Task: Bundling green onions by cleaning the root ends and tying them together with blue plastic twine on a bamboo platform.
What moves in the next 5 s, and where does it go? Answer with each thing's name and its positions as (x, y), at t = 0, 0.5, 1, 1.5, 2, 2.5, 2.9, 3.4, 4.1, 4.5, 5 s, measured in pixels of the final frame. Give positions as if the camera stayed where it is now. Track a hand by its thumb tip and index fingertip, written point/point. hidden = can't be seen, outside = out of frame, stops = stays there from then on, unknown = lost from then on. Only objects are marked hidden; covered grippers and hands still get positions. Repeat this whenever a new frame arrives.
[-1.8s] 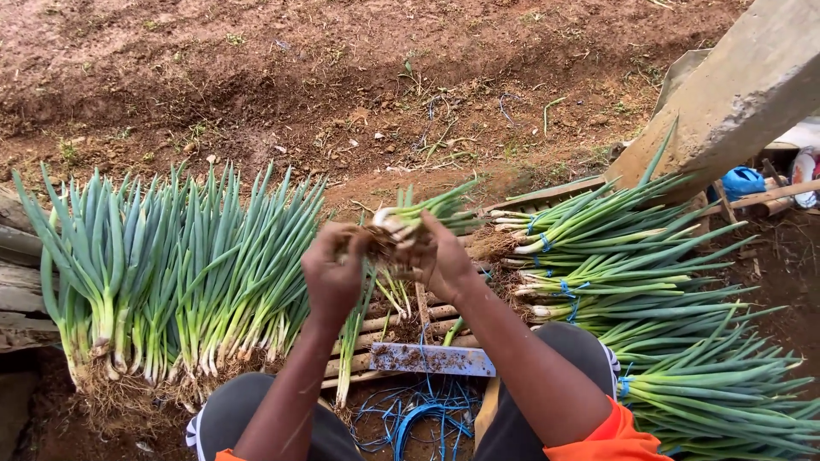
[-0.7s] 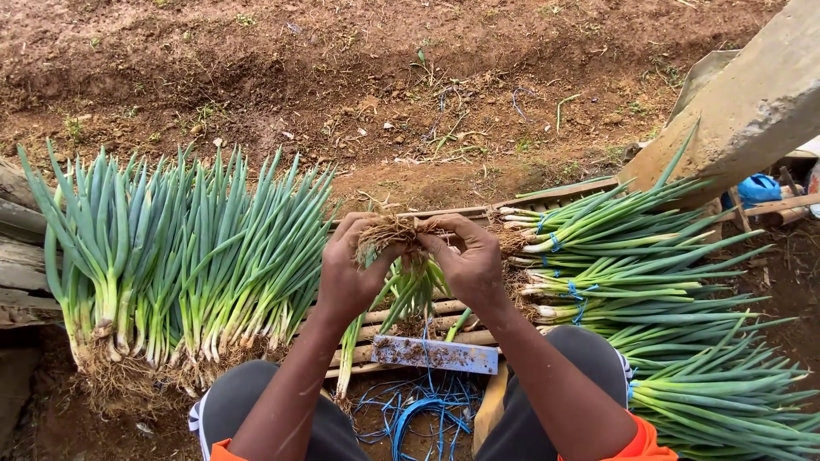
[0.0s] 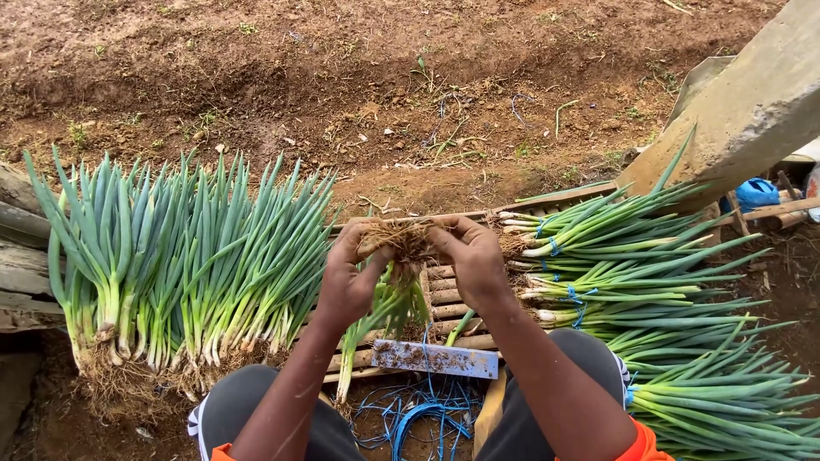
bunch of green onions: (404, 275) (408, 273) (400, 277) (406, 283) (406, 282) (417, 284) (400, 294) (402, 298) (399, 304) (393, 295) (400, 298)
left hand: (388, 252)/(390, 236) (386, 259)/(382, 233) (376, 249)/(372, 227) (376, 244)/(368, 227) (387, 244)/(380, 228) (386, 253)/(390, 238) (402, 248)/(398, 241) (395, 239)/(392, 238) (386, 236)/(383, 238) (414, 252)/(400, 236) (402, 243)/(397, 239)
right hand: (436, 231)/(430, 228) (451, 219)/(445, 214) (472, 205)/(464, 197) (444, 222)/(442, 210) (414, 251)/(416, 225) (419, 243)/(417, 223) (423, 242)/(416, 237) (417, 243)/(412, 233) (408, 235)/(407, 226) (413, 240)/(413, 236) (409, 251)/(403, 246)

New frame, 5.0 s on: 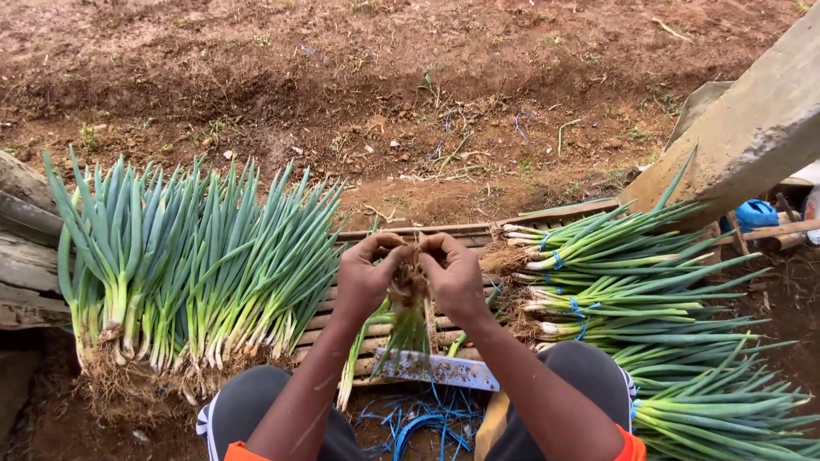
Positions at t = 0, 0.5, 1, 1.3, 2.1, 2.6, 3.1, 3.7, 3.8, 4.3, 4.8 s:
bunch of green onions: (409, 305) (436, 288) (412, 261) (414, 255) (404, 252) (419, 270) (407, 293) (393, 276) (392, 276) (408, 284) (420, 292)
left hand: (412, 250)/(407, 246) (433, 305)/(444, 274) (411, 271)/(404, 244) (381, 275)/(400, 240) (400, 267)/(387, 248) (423, 293)/(403, 262) (433, 295)/(412, 261) (375, 252)/(353, 242) (402, 259)/(379, 239) (402, 267)/(401, 253) (412, 286)/(418, 269)
right hand: (419, 258)/(413, 253) (442, 232)/(441, 229) (430, 251)/(426, 234) (446, 239)/(439, 235) (482, 221)/(467, 221) (469, 227)/(457, 228) (469, 225)/(463, 225) (427, 254)/(424, 253) (424, 255)/(425, 256) (434, 244)/(433, 247) (438, 248)/(432, 247)

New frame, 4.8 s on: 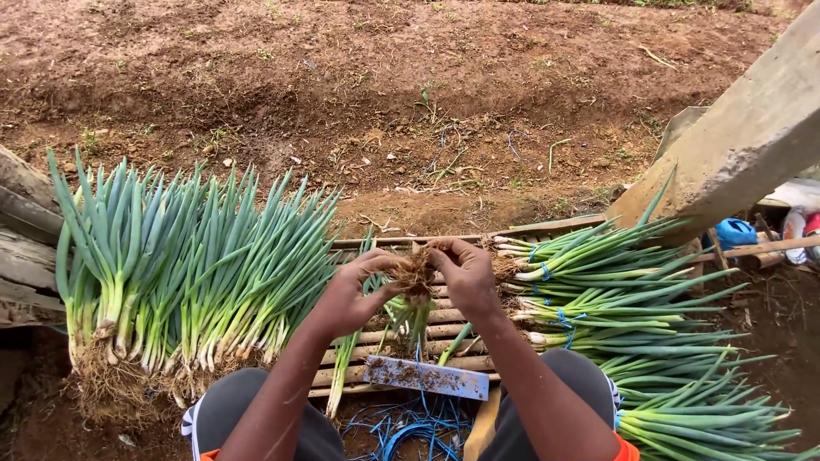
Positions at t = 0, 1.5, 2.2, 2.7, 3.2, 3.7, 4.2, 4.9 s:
bunch of green onions: (410, 295) (420, 292) (395, 304) (403, 300) (407, 282) (417, 267) (422, 289) (418, 253)
left hand: (402, 288)/(409, 272) (380, 255)/(378, 254) (387, 274)/(384, 261) (388, 283)/(382, 275) (392, 293)/(398, 289) (351, 276)/(357, 277) (370, 319)/(376, 264) (412, 358)/(425, 335)
right hand: (428, 252)/(422, 251) (410, 293)/(400, 249) (396, 300)/(397, 249) (394, 304)/(394, 250) (409, 311)/(392, 251) (416, 287)/(416, 240) (368, 315)/(377, 281) (406, 276)/(405, 279)

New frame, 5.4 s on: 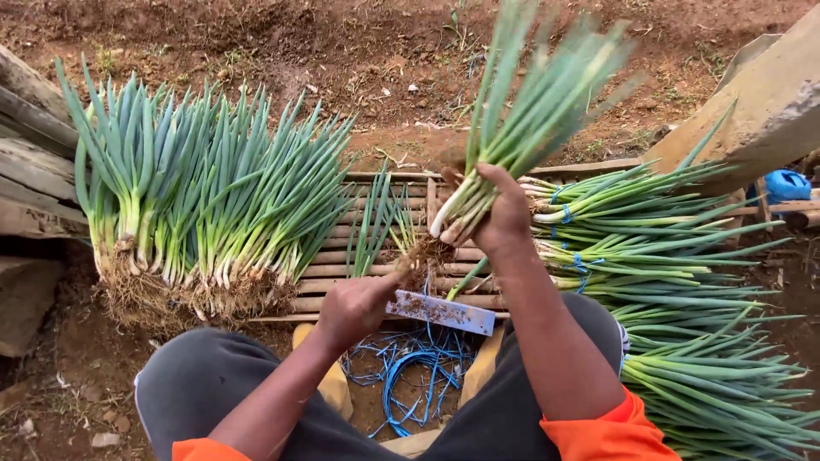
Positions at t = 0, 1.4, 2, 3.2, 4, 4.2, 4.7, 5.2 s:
bunch of green onions: (512, 138) (483, 152) (426, 172) (337, 199) (314, 201) (321, 197) (328, 200) (387, 185)
single green onion: (368, 243) (364, 236) (401, 198) hidden hidden hidden hidden hidden
piece of blue plastic twine: hidden hidden hidden hidden hidden hidden (437, 193) (386, 228)
left hand: (390, 286)/(405, 279) (381, 250)/(381, 264) (425, 235)/(442, 234) (394, 218)/(384, 216) (376, 232)/(374, 233) (387, 238)/(375, 223) (393, 226)/(382, 222) (426, 249)/(410, 228)
right hand: (475, 162)/(477, 155) (453, 196)/(458, 191) (425, 230)/(435, 218) (402, 270)/(395, 231) (430, 305)/(445, 301) (433, 299)/(452, 292) (449, 199)/(439, 194) (406, 229)/(398, 226)

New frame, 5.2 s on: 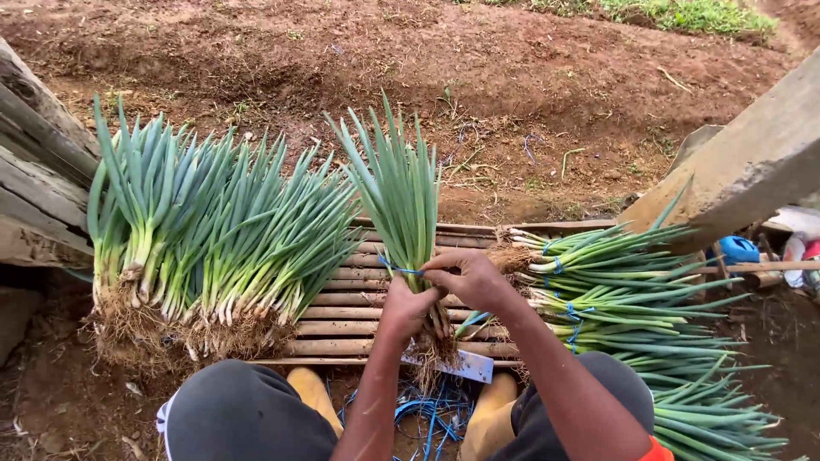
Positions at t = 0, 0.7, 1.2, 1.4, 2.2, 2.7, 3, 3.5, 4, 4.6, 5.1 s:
bunch of green onions: (407, 230) (417, 231) (427, 228) (422, 227) (408, 228) (352, 236) (338, 235) (363, 227) (332, 227) (364, 201) (353, 204)
piece of blue plastic twine: (406, 270) (418, 272) (435, 275) (435, 275) (430, 285) (388, 273) (403, 269) (395, 268) (402, 254) (417, 246) (402, 243)
left hand: (443, 291)/(427, 271) (447, 262)/(420, 261) (426, 246)/(433, 265) (414, 256)/(425, 266) (399, 281)/(411, 280) (362, 267)/(404, 253) (365, 267)/(399, 240) (385, 242)/(402, 253) (375, 258)/(370, 233) (389, 243)/(382, 228) (381, 246)/(376, 225)
right hand: (426, 271)/(419, 268) (437, 278)/(432, 265) (446, 275)/(442, 260) (462, 269)/(459, 262) (435, 272)/(439, 266) (416, 265)/(416, 273) (407, 276)/(406, 283) (426, 292)/(423, 298) (410, 296)/(405, 304) (423, 285)/(425, 296) (414, 296)/(411, 283)

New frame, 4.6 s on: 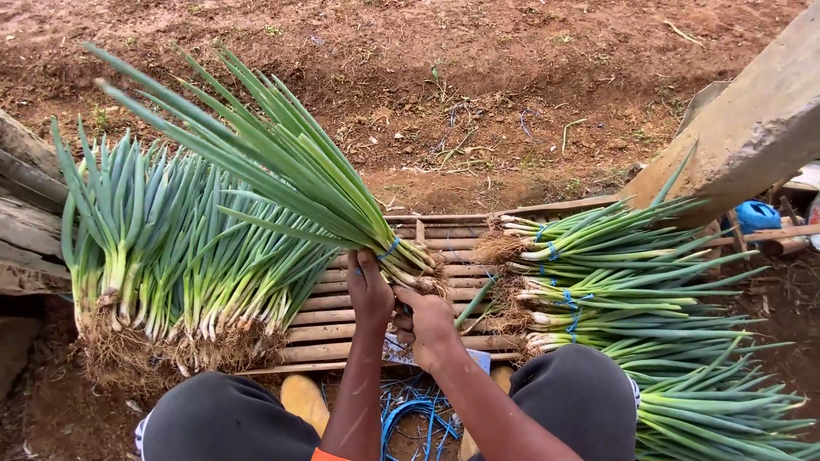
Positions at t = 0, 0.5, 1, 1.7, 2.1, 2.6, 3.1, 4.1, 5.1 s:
bunch of green onions: (331, 205) (319, 209) (363, 215) (409, 221) (406, 223) (399, 237) (389, 233) (388, 240) (398, 229)
piece of blue plastic twine: (389, 248) (373, 246) (395, 269) (409, 283) (411, 272) (402, 265) stops
left hand: (359, 248)/(355, 230) (350, 251)/(347, 228) (366, 262)/(371, 238) (381, 264)/(393, 236) (384, 268)/(390, 254) (390, 276)/(407, 276) (393, 268)/(417, 272) (384, 270)/(399, 282) (415, 260)/(401, 268)
right hand: (397, 289)/(399, 301) (386, 303)/(385, 288) (414, 263)/(410, 262) (432, 257)/(425, 256) (426, 255)/(423, 257) (421, 264)/(420, 258) (429, 253)/(416, 257) (434, 298)/(426, 287) (408, 277)/(406, 259)

